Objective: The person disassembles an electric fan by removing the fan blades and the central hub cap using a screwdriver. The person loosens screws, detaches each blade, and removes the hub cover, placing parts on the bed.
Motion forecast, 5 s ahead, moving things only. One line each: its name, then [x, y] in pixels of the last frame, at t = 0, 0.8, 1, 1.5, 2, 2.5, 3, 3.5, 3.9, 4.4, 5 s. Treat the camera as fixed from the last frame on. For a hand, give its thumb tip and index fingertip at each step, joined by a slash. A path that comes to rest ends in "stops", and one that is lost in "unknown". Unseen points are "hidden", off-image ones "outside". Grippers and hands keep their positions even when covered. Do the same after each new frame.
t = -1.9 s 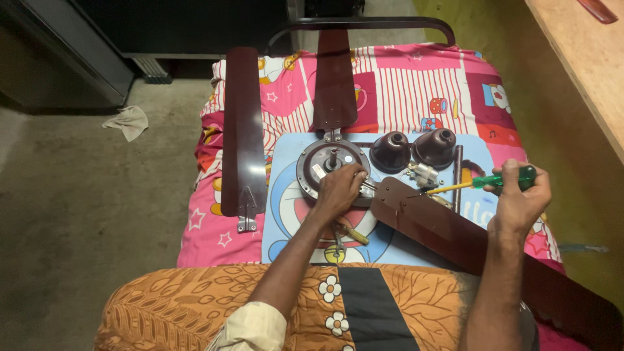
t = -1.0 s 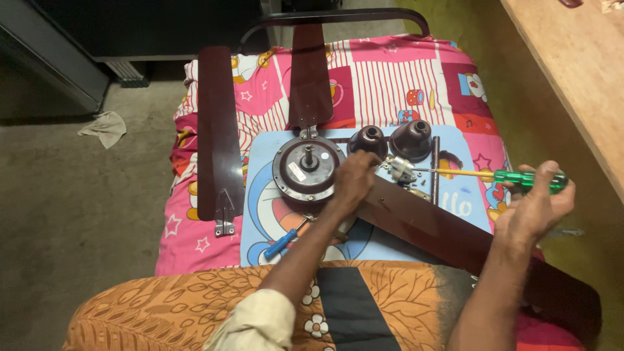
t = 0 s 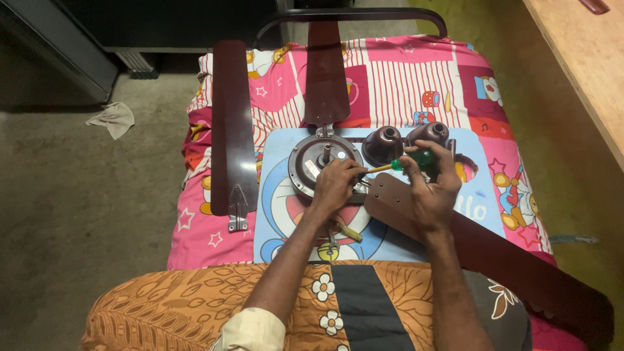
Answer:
green-handled screwdriver: [400, 164] [383, 143] [380, 143] [381, 148] [381, 158] [382, 150] [383, 153] [380, 160] [390, 157] stops
right hand: [404, 158]/[418, 143] [384, 119]/[390, 110] [380, 123]/[388, 108] [391, 123]/[387, 123] [402, 119]/[391, 146] [386, 132]/[386, 113] [382, 131]/[393, 132] [381, 153]/[378, 145] [389, 136]/[403, 137] [384, 159]/[386, 153] [385, 153]/[384, 137]

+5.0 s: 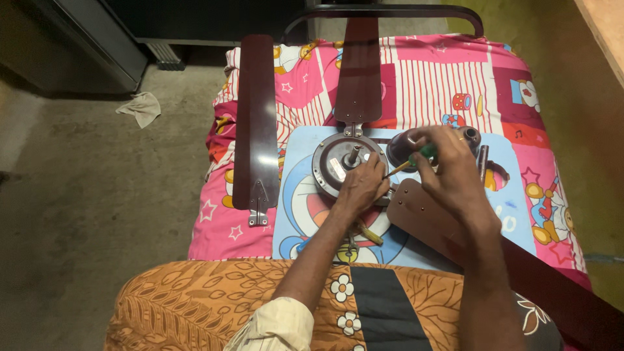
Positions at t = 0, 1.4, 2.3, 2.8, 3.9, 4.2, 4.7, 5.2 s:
green-handled screwdriver: [415, 160] [456, 155] [485, 162] [485, 161] [486, 165] stops
left hand: [388, 181]/[379, 171] [388, 174]/[380, 174] [388, 172]/[383, 171] [392, 168]/[378, 175] [395, 171]/[381, 174] [394, 177]/[382, 170] [393, 171]/[380, 176] [391, 178]/[383, 172]
right hand: [415, 156]/[415, 139] [464, 145]/[486, 121] [491, 150]/[512, 133] [492, 150]/[513, 128] [492, 152]/[511, 131] [492, 154]/[509, 133] stops

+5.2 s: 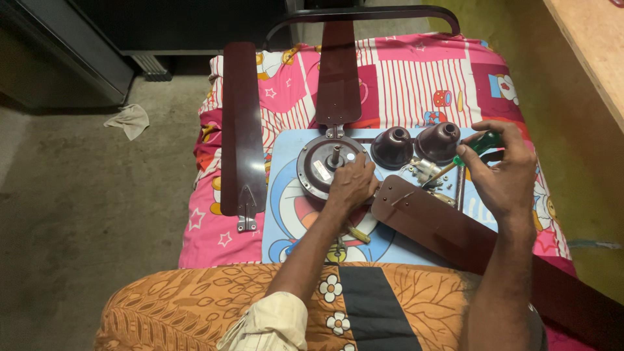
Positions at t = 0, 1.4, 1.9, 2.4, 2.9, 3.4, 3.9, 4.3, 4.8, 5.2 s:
green-handled screwdriver: [458, 160] [454, 159] [435, 152] [418, 195] [477, 199] [482, 213] [452, 236] [440, 237] [407, 179] [313, 138]
maroon fan blade: [485, 251] [485, 251] [485, 251] [485, 251] [485, 251] [485, 251] [457, 256] [460, 254] [333, 239] outside
left hand: [375, 176]/[367, 171] [371, 165]/[368, 167] [360, 167]/[364, 159] [361, 166]/[365, 164] [357, 174]/[363, 156] [357, 193]/[358, 167] [318, 203]/[309, 172] [317, 225]/[323, 194] [339, 227]/[329, 174] [338, 220]/[312, 161]
right hand: [462, 149]/[477, 128] [457, 147]/[471, 127] [418, 145]/[424, 128] [363, 172]/[365, 165] [442, 178]/[432, 154] [437, 185]/[440, 171] [376, 233]/[395, 177] [399, 219]/[386, 186] [386, 191]/[363, 156] [305, 177]/[261, 138]

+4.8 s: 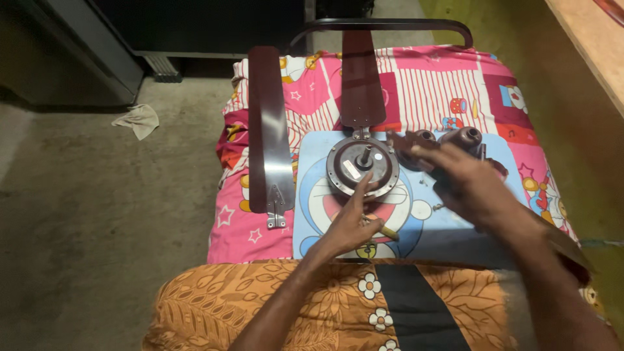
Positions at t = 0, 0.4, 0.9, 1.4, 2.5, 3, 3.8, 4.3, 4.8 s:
green-handled screwdriver: [458, 175] [395, 132] [359, 137] [463, 184] [324, 188] [429, 169] [465, 201] stops
maroon fan blade: [492, 210] [378, 186] [368, 168] [372, 185] [275, 143] [266, 140] stops
round fan motor with blade: [363, 169] [363, 169] [363, 169] [363, 169] [363, 169] [363, 169] [365, 166] [359, 173] [332, 189]
left hand: [381, 223]/[369, 172] [386, 215]/[359, 159] [336, 182]/[337, 181] [305, 171]/[307, 176] [271, 175]/[267, 163] [269, 185]/[249, 169] [393, 160]/[348, 134] [372, 161]/[351, 141] [339, 178]/[327, 158]
right hand: [435, 187]/[415, 153] [383, 169]/[340, 133] [335, 155]/[339, 124] [439, 196]/[440, 188] [300, 169]/[303, 168] [431, 126]/[431, 132] [460, 159]/[458, 161] [454, 157]/[452, 162] [454, 159]/[451, 162]

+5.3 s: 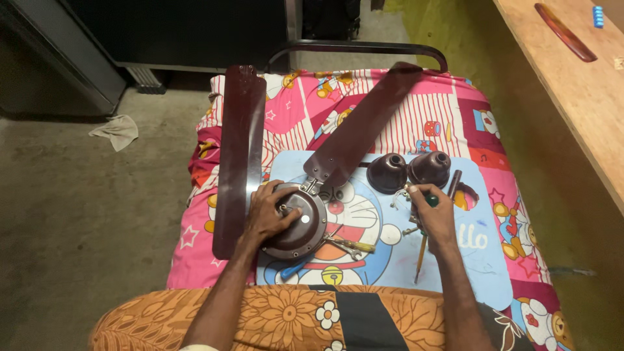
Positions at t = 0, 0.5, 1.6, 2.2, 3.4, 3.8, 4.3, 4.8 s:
green-handled screwdriver: [426, 232] [422, 231] [337, 166] [321, 169] [321, 177] [326, 177] [332, 171] [321, 180]
round fan motor with blade: [292, 220] [288, 224] [263, 220] [253, 224] [260, 220] [272, 222] stops
left hand: [299, 213]/[295, 189] [300, 215]/[299, 191] [308, 221]/[304, 185] [298, 204]/[315, 180] [310, 212]/[310, 183] [313, 230]/[299, 193] stops
right hand: [411, 188]/[409, 192] [405, 192]/[407, 190] [332, 144]/[335, 139] [314, 152]/[318, 146] [333, 143]/[328, 161] [342, 140]/[339, 165] [350, 130]/[343, 151] [317, 153]/[335, 178]

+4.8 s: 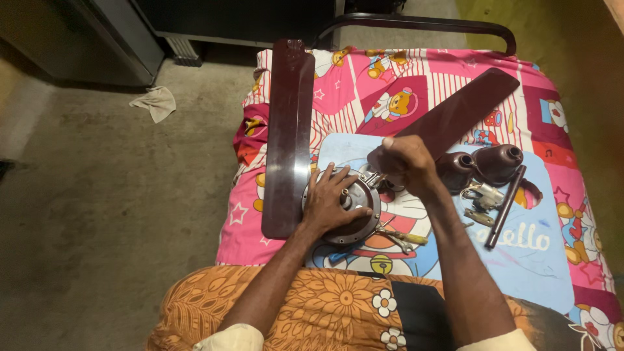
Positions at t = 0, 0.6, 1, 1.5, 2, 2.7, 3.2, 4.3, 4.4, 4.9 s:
green-handled screwdriver: [392, 166] [396, 162] [394, 161] [404, 174] [384, 169] [413, 170] [407, 168] [400, 168] [401, 162] [409, 169]
left hand: [370, 216]/[357, 176] [369, 208]/[356, 177] [364, 201]/[357, 176] [364, 200]/[357, 175] [365, 202]/[359, 176] [314, 150]/[332, 138] [417, 216]/[391, 184] [429, 200]/[386, 177] [442, 223]/[401, 195] outside/[566, 335]
right hand: [391, 138]/[406, 165] [391, 141]/[416, 135] [393, 147]/[400, 140] [401, 176]/[415, 168] [382, 162]/[392, 160] [413, 175]/[417, 164] [413, 171]/[422, 154] [395, 172]/[407, 157] [395, 163]/[403, 151] [408, 162]/[420, 153]

